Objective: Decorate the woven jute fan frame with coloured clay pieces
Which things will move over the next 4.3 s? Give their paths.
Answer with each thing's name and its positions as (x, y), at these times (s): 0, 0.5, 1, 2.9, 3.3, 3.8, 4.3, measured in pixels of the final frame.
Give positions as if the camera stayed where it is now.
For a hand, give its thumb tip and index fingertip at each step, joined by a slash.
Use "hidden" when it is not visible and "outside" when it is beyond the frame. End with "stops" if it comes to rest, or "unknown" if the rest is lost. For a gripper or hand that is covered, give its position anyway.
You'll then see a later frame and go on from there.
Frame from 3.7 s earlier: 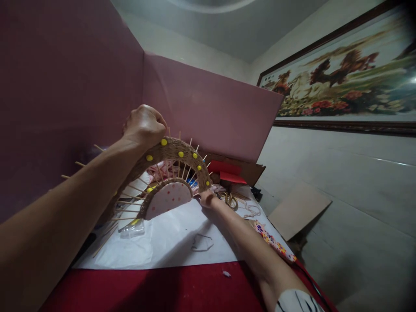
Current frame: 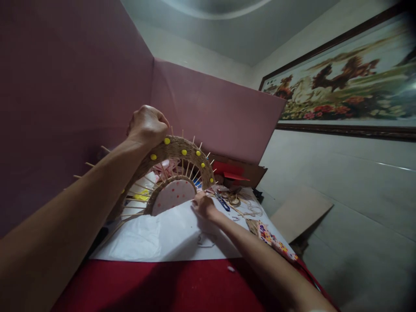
woven jute fan frame: (166, 177) (184, 222) (188, 233) (188, 237) (184, 231) stops
left hand: (163, 129)/(166, 126) (178, 178)/(180, 178) (180, 200)/(182, 201) (159, 206)/(162, 204) (184, 268)/(194, 253) (176, 260)/(184, 255) (190, 261)/(190, 247)

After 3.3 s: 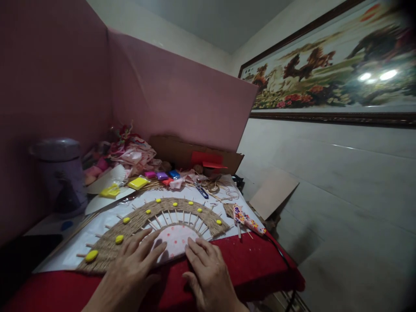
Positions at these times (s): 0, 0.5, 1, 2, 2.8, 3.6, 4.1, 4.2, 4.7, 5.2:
left hand: (156, 262)/(166, 246) (147, 256)/(157, 250) (161, 255)/(162, 241) (173, 224)/(174, 222) (169, 207)/(175, 205) (175, 202)/(177, 206) (173, 200)/(174, 209) (172, 200)/(173, 208) (170, 201)/(174, 204) (170, 201)/(176, 201)
right hand: (184, 273)/(183, 248) (183, 266)/(178, 248) (177, 253)/(173, 239) (188, 199)/(179, 200) (177, 198)/(177, 198) (175, 203)/(173, 209) (174, 203)/(172, 209) (174, 204)/(172, 207) (183, 193)/(181, 194) (186, 192)/(183, 193)

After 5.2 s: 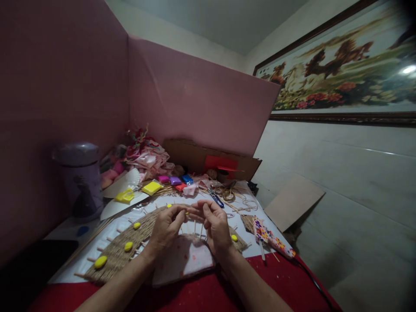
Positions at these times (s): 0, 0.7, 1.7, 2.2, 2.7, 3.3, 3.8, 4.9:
left hand: (186, 210)/(191, 211) (190, 219)/(194, 220) (165, 195)/(165, 202) (159, 195)/(162, 199) (164, 195)/(161, 203) (161, 197)/(162, 196) (161, 194)/(161, 205) (226, 288)/(222, 295)
right hand: (203, 202)/(200, 203) (195, 220)/(189, 219) (207, 207)/(207, 217) (213, 204)/(210, 208) (212, 206)/(209, 207) (214, 201)/(211, 205) (248, 194)/(240, 202) (230, 195)/(229, 204)

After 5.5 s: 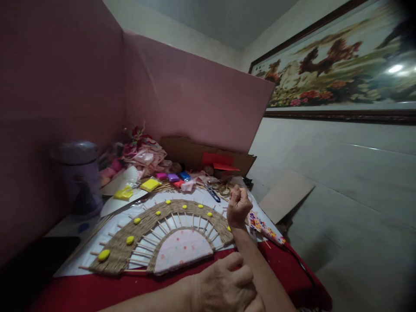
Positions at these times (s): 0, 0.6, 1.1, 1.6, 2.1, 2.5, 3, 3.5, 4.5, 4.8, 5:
left hand: (258, 301)/(249, 301) (259, 305)/(250, 310) (263, 308)/(242, 309) (257, 291)/(240, 296) (249, 279)/(242, 286) (240, 268)/(238, 275) (234, 258)/(231, 273) (202, 225)/(205, 230) (179, 197)/(181, 211) stops
right hand: (236, 187)/(232, 195) (239, 185)/(237, 187) (232, 186)/(228, 195) (211, 191)/(215, 197) (217, 191)/(215, 199) (215, 192)/(213, 195) (220, 184)/(221, 190) (223, 162)/(219, 168) (182, 191)/(179, 197) (181, 195)/(182, 200) (181, 196)/(182, 200)

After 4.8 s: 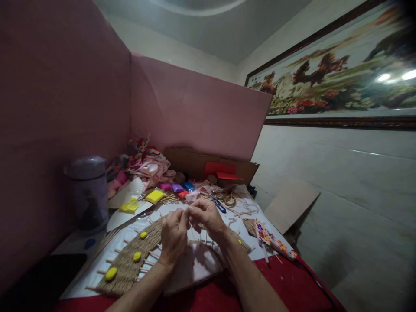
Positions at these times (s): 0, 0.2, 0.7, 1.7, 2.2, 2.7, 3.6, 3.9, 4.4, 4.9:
left hand: (188, 210)/(188, 224) (189, 209)/(188, 224) (190, 209)/(188, 223) (190, 208)/(185, 222) (190, 207)/(189, 219) (192, 209)/(190, 222) (192, 209)/(191, 222) (187, 207)/(188, 214) (186, 206)/(183, 222) (184, 217)/(187, 217)
right hand: (189, 207)/(190, 212) (190, 208)/(190, 212) (190, 210)/(190, 211) (189, 211)/(190, 212) (191, 206)/(190, 211) (190, 209)/(191, 212) (189, 211)/(190, 213) (196, 200)/(198, 205) (209, 193)/(206, 200) (204, 195)/(204, 204)

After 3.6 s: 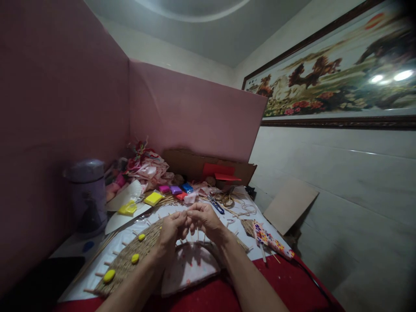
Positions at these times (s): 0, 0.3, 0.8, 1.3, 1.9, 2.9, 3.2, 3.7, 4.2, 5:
magenta clay packet: (164, 188) (164, 188) (164, 188) (164, 188) (164, 188) (164, 188) (164, 188) (164, 188) (165, 180) (201, 210)
left hand: (190, 210)/(189, 223) (185, 208)/(186, 215) (184, 207)/(181, 223) (183, 218)/(186, 218) (187, 216)/(189, 228) (182, 215)/(185, 223) (188, 216)/(191, 226) (188, 227)/(195, 221) (184, 223)/(190, 214) (190, 210)/(191, 210)
right hand: (187, 212)/(188, 215) (195, 201)/(196, 206) (206, 194)/(204, 202) (202, 196)/(202, 205) (199, 199)/(201, 208) (201, 192)/(201, 201) (193, 190)/(189, 191) (173, 192)/(168, 189) (168, 184)/(165, 179) (204, 206)/(202, 204)

